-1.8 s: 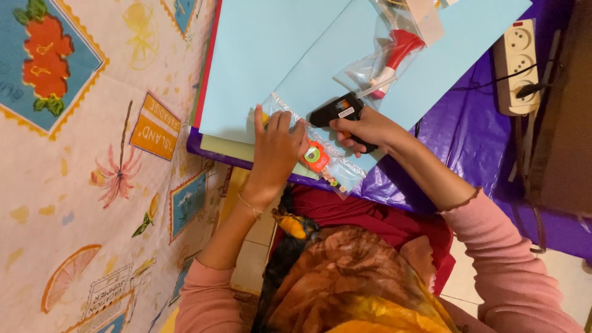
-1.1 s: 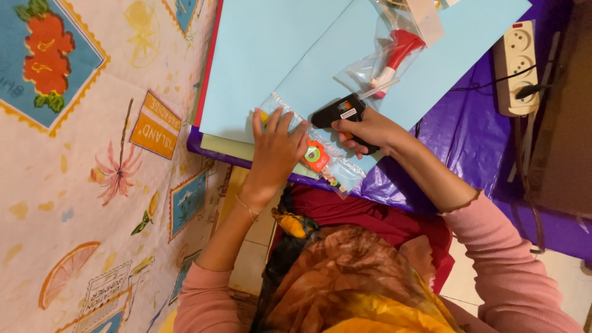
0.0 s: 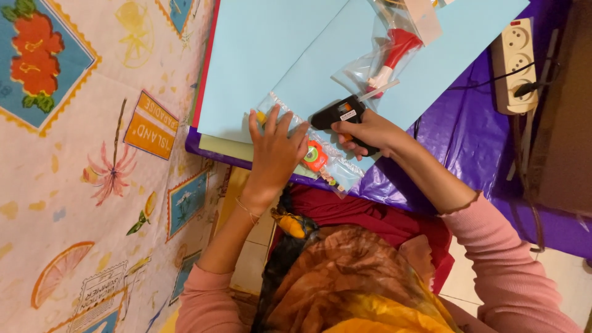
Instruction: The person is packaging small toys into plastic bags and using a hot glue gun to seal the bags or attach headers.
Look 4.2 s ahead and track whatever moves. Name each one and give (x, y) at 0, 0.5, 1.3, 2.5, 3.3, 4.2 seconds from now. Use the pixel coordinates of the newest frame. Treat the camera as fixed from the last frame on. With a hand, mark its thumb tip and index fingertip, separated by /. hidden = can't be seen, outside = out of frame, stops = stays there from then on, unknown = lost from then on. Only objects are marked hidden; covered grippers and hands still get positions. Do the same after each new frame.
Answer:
black hot glue gun: (344, 114) (345, 114) (345, 115) (364, 111) (435, 150) (424, 146)
left hand: (305, 134)/(306, 125) (306, 134)/(304, 127) (307, 135)/(305, 127) (307, 134)/(304, 129) (306, 140)/(305, 127) (288, 132)/(287, 117)
right hand: (332, 128)/(342, 141) (331, 128)/(343, 141) (332, 128)/(340, 142) (359, 116)/(357, 133) (449, 153)/(448, 131) (449, 164)/(438, 138)

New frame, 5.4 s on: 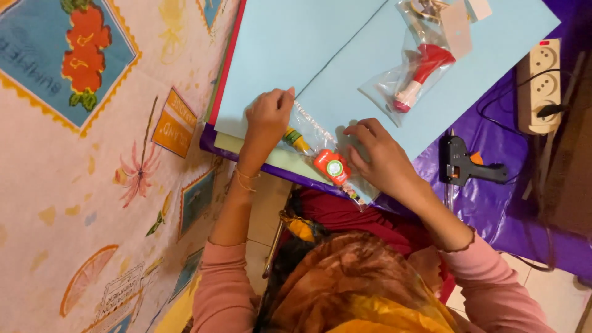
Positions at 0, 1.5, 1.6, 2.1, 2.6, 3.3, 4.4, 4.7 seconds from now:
left hand: (291, 93)/(289, 106) (305, 125)/(299, 115) stops
right hand: (351, 151)/(346, 133) (344, 158)/(320, 136) (342, 155)/(320, 132) (341, 155)/(317, 131) (341, 159)/(316, 132) (339, 155)/(317, 128) (318, 122)/(326, 120) (320, 124)/(327, 122)

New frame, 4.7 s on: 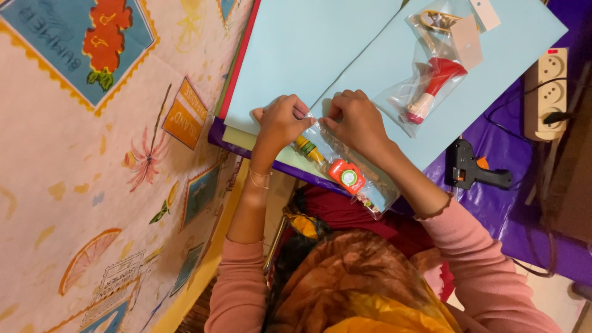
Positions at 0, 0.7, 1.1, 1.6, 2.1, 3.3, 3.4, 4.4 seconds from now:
left hand: (312, 121)/(307, 114) (312, 120)/(307, 115) (313, 121)/(306, 115) (313, 121)/(307, 114) (315, 124)/(306, 112) (311, 124)/(300, 108) (311, 126)/(303, 108) (351, 166)/(343, 156)
right hand: (327, 123)/(333, 121) (329, 128)/(337, 129) (331, 129)/(338, 130) (340, 136)/(348, 133) (324, 121)/(331, 119) (361, 151)/(361, 147) (368, 149)/(366, 146) (357, 172)/(344, 152)

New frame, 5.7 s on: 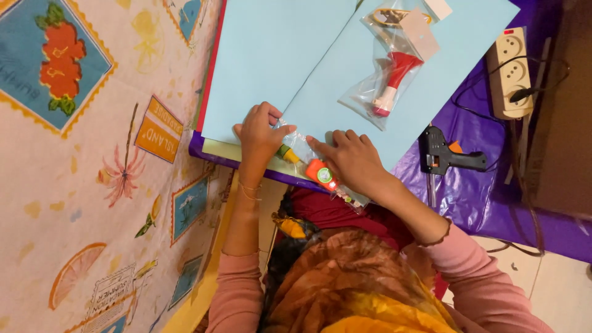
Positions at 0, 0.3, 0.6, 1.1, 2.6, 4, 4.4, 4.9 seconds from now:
left hand: (298, 128)/(280, 118) (292, 123)/(281, 118) (284, 116)/(279, 117) (286, 119)/(279, 121) (286, 120)/(277, 116) (289, 122)/(275, 120) (303, 132)/(281, 122) (303, 135)/(281, 122)
right hand: (329, 158)/(313, 144) (330, 157)/(314, 143) (328, 157)/(312, 139) (325, 154)/(301, 134) (328, 156)/(305, 139) (335, 168)/(317, 147) (332, 163)/(316, 146) (336, 163)/(318, 149)

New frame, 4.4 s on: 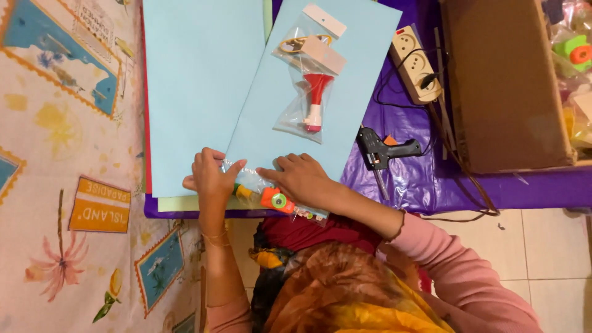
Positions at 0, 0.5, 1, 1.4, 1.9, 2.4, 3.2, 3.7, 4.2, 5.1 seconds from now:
bagged red toy trumpet: (315, 94) (315, 94) (315, 94) (315, 94) (315, 94) (315, 94) (315, 94) (323, 90) (317, 132) (327, 162)
left hand: (246, 161)/(223, 159) (247, 164)/(223, 159) (243, 163)/(222, 158) (229, 159)/(221, 159) (225, 158)/(220, 159) (223, 158)/(220, 159) (223, 157)/(221, 157) (228, 158)/(222, 154) (311, 167)/(300, 145) (340, 190)/(330, 164)
right hand: (281, 182)/(261, 170) (284, 180)/(264, 172) (282, 180)/(260, 174) (284, 178)/(265, 174) (285, 181)/(262, 173) (286, 181)/(262, 171) (303, 139)/(303, 102) (326, 119)/(331, 110) (349, 151)/(350, 143) (347, 128)/(347, 123)

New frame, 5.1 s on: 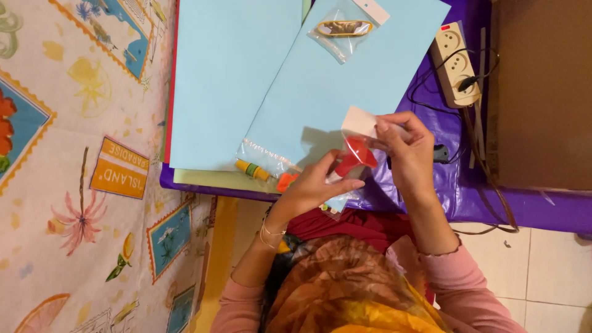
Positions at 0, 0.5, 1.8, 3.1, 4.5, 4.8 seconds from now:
bagged red toy trumpet: (355, 154) (369, 138) (338, 177) (336, 169) stops
left hand: (369, 185)/(359, 157) (341, 164)/(332, 139) (317, 202)/(323, 188) (347, 197)/(338, 152) (344, 186)/(333, 151) (343, 183)/(330, 150)
right hand: (382, 123)/(383, 118) (415, 116)/(427, 98) (351, 148)/(351, 144) (333, 150)/(343, 145) (340, 146)/(349, 148) (341, 148)/(348, 149)

